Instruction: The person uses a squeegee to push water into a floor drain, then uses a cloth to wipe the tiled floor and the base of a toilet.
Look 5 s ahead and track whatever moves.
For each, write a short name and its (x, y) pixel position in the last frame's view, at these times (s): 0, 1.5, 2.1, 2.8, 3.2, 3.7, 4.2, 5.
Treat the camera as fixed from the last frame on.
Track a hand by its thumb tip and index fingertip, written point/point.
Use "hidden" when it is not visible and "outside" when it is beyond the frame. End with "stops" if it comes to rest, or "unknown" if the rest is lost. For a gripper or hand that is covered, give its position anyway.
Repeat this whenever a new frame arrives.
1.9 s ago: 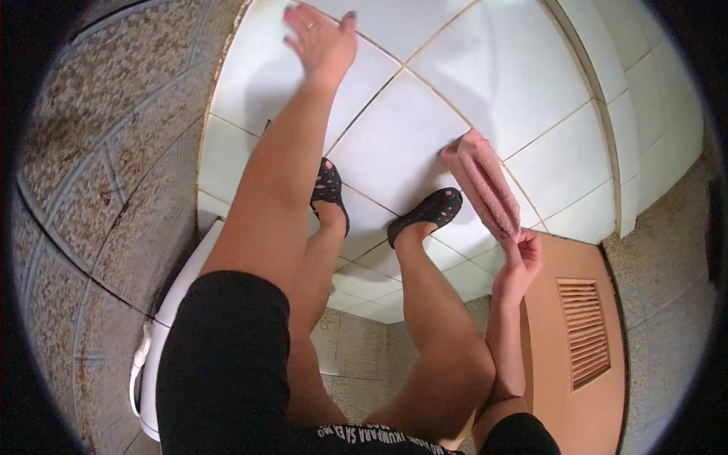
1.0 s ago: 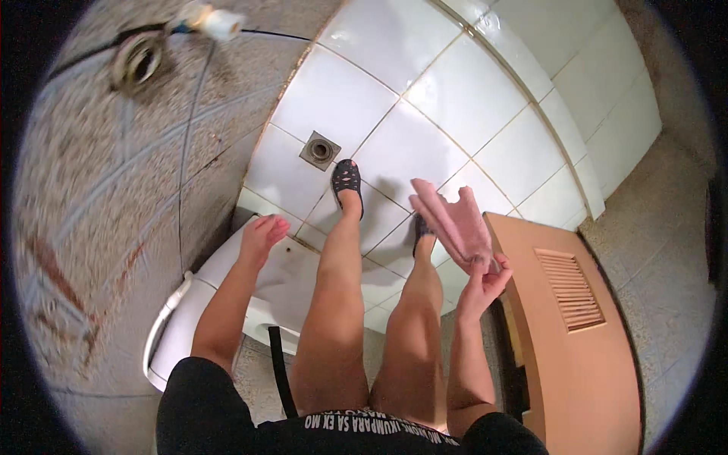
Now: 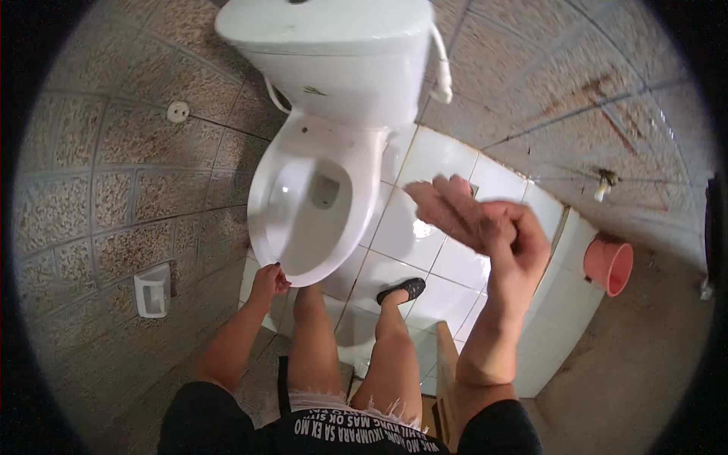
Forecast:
pink cloth: (453, 210) (347, 136) (347, 136) (347, 136) (347, 136) (347, 136) (347, 136) (354, 137)
white bidet sprayer with hose: (442, 77) outside (324, 203) (279, 235) (277, 237) (263, 233) (283, 235) (472, 15)
left hand: (276, 264)/(281, 274) (225, 226)/(228, 237) (159, 114)/(166, 118) (317, 198)/(318, 209) (317, 196)/(321, 204) (306, 201)/(304, 209) (282, 172)/(283, 169) (318, 149)/(317, 130)

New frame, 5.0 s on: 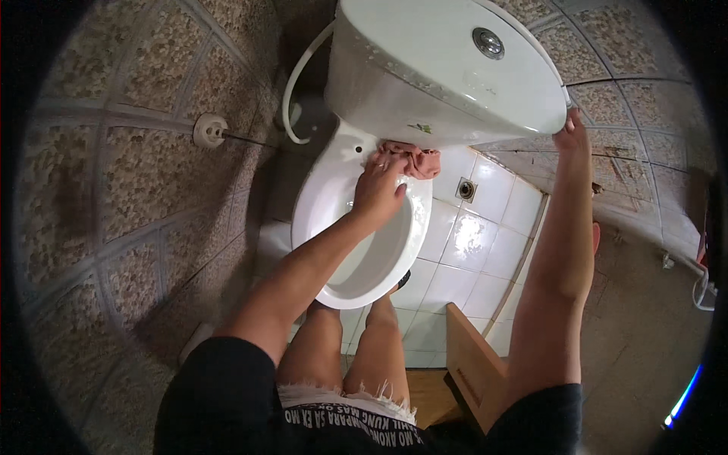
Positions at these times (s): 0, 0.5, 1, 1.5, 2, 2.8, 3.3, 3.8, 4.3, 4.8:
pink cloth: (409, 160) (421, 189) (365, 260) (359, 261) (355, 271) (361, 433) outside (253, 440) (252, 449) (252, 449)
white bidet sprayer with hose: (566, 100) hidden hidden hidden hidden (550, 171) stops
left hand: (402, 184)/(403, 165) (413, 222)/(413, 219) (374, 259)/(375, 233) (363, 237)/(371, 254) (365, 267)/(363, 270) (355, 399)/(356, 397) (295, 434)/(291, 430) (265, 426)/(261, 424) (221, 450)/(202, 451) outside
right hand: (576, 107)/(567, 104) (435, 197)/(423, 193) (383, 249)/(361, 246) (347, 282)/(342, 280) (316, 287)/(318, 281) (380, 399)/(375, 393) (313, 417)/(300, 416) (300, 384)/(289, 383) (414, 355)/(409, 346) (343, 307)/(341, 294)

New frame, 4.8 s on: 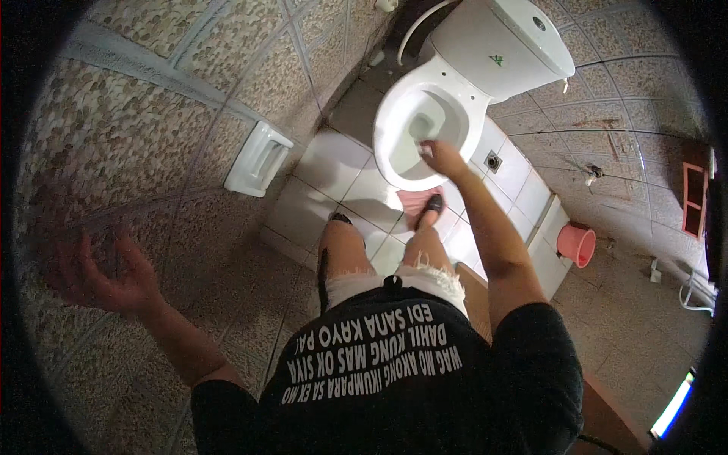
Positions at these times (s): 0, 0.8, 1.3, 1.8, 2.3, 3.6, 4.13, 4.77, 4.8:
white bidet sprayer with hose: (565, 85) hidden hidden hidden hidden outside outside stops
left hand: (117, 222)/(84, 227) (117, 117)/(67, 119) (144, 68)/(104, 58) (145, 67)/(105, 53) (174, 17)/(141, 0) unknown
right hand: (421, 154)/(419, 146) (584, 25)/(605, 30) unknown

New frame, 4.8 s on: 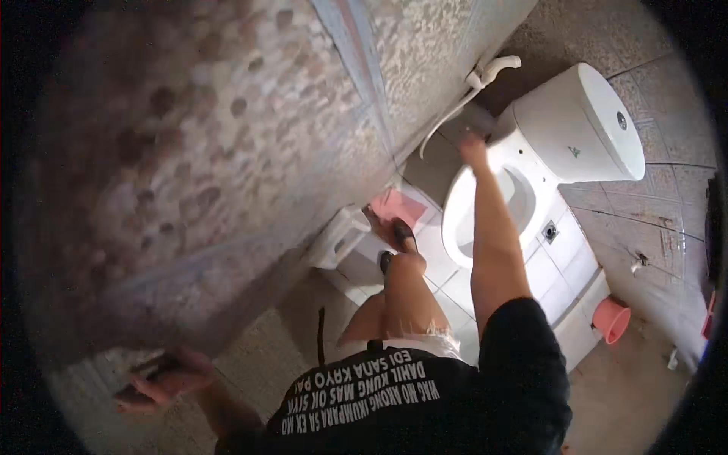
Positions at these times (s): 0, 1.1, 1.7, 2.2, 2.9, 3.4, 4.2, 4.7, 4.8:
orange-brown door with vent: hidden (517, 452) (517, 452) (517, 452) (517, 452) (553, 438) (549, 416) (540, 420) (540, 420)
left hand: (176, 332)/(130, 354) (169, 327)/(118, 348) (158, 310)/(111, 327) (372, 193)/(366, 158) (517, 365)/(540, 363) outside (623, 427)/(627, 424) (581, 450)/(588, 447) (574, 452)/(582, 450)
right hand: (465, 141)/(472, 142) (491, 291)/(492, 291) (494, 278)/(495, 276) (446, 387)/(445, 385) (478, 444)/(480, 445) outside outside outside outside

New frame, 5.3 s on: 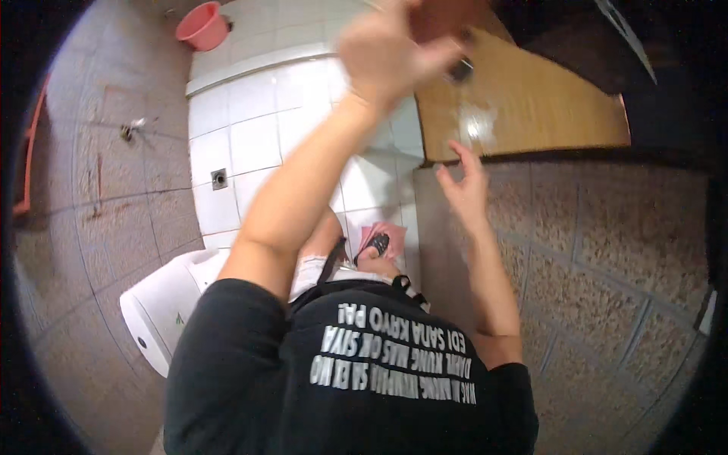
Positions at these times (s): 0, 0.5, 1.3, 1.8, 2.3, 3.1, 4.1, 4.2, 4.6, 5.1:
pink cloth: (381, 240) (381, 240) (381, 240) (381, 240) (381, 240) (381, 240) (381, 240) (381, 240) (234, 99) (255, 70)
orange-brown door with vent: (449, 25) (508, 57) (364, 53) stops
left hand: (445, 35)/(408, 8) (192, 186)/(187, 179) (181, 169)/(177, 177) (59, 110)/(54, 102) (56, 121)/(48, 115) (75, 101)/(61, 94) (128, 86)/(119, 81) (185, 88)/(181, 85) (241, 88)/(237, 100) (241, 79)/(243, 72)
right hand: (443, 166)/(455, 141) (476, 142)/(488, 141) outside outside (384, 70)/(390, 72) outside (223, 72)/(227, 73) (250, 83)/(254, 83) (295, 91)/(299, 91) (264, 66)/(262, 76)

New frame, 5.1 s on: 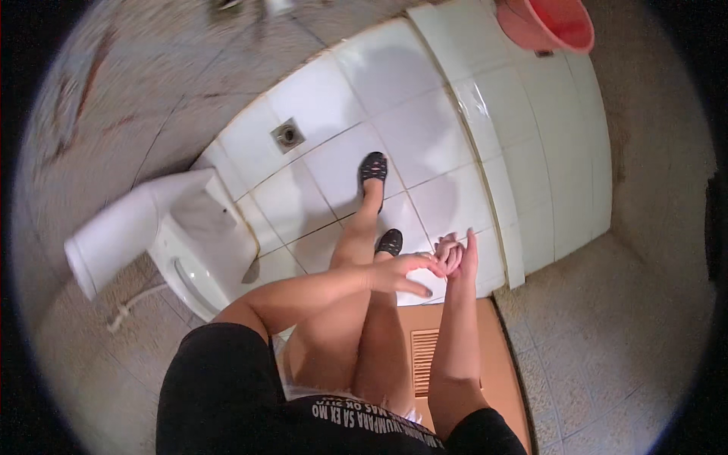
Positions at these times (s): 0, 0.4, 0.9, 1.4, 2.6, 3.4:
pink cloth: (448, 255) (288, 267) (213, 314) (227, 304) (243, 300) (537, 331)
left hand: (419, 288)/(437, 269) (251, 304)/(241, 270) (164, 340)/(168, 332) (183, 301)/(183, 313) (215, 315)/(230, 312) (571, 428)/(579, 428)
right hand: (462, 228)/(445, 233) (259, 315)/(257, 314) (172, 323)/(169, 321) (189, 346)/(189, 345) (232, 352)/(224, 345) (557, 404)/(565, 403)

